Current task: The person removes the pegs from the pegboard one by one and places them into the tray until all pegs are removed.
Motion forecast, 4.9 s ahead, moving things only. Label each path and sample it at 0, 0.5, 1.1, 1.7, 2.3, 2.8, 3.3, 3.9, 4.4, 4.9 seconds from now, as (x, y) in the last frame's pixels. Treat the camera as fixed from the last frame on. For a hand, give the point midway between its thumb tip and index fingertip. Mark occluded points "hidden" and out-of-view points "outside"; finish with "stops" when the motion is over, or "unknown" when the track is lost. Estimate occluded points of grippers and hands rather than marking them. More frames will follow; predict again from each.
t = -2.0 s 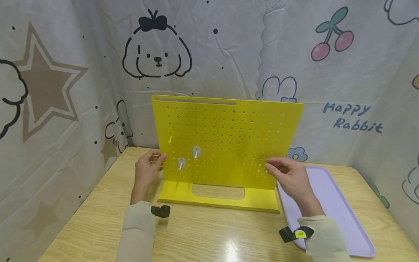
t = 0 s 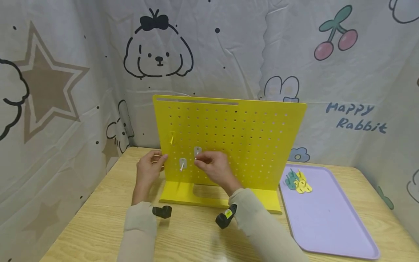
white peg hook: (198, 152) (202, 152) (234, 156) (262, 162) (296, 172) (312, 174) (310, 177) (306, 180) stops
right hand: (195, 160) (201, 160) (232, 164) (261, 169) (295, 177) (309, 177) (308, 179) (309, 171) (293, 164) (267, 163)

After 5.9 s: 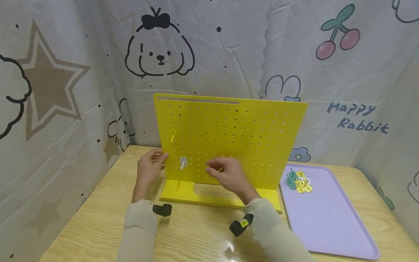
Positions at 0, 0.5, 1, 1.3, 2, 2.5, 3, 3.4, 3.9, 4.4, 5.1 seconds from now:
white peg hook: (183, 162) (183, 162) (183, 162) (183, 162) (188, 161) (220, 164) (258, 168) (283, 172) (311, 178) (316, 187) (315, 191)
right hand: (205, 167) (187, 169) (181, 170) (180, 169) (187, 170) (219, 173) (257, 176) (283, 179) (309, 182) (316, 188) (314, 181)

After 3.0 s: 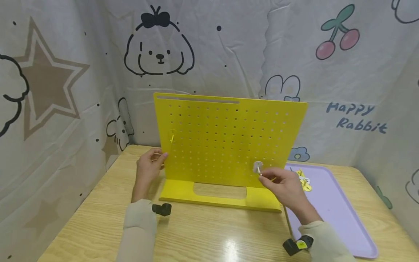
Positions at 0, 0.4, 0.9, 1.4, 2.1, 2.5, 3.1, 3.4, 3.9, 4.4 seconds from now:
white peg hook: (258, 167) (283, 171) (311, 178) (315, 186) (315, 190) stops
right hand: (257, 176) (283, 179) (308, 182) (315, 187) (313, 180) (296, 170) (258, 160) (239, 154) (211, 149) (186, 148)

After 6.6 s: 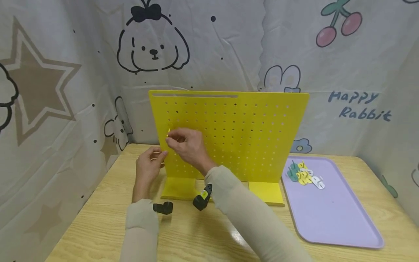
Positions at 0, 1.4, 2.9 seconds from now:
yellow peg hook: (170, 132) (262, 158) (324, 172)
right hand: (168, 139) (263, 167) (323, 174)

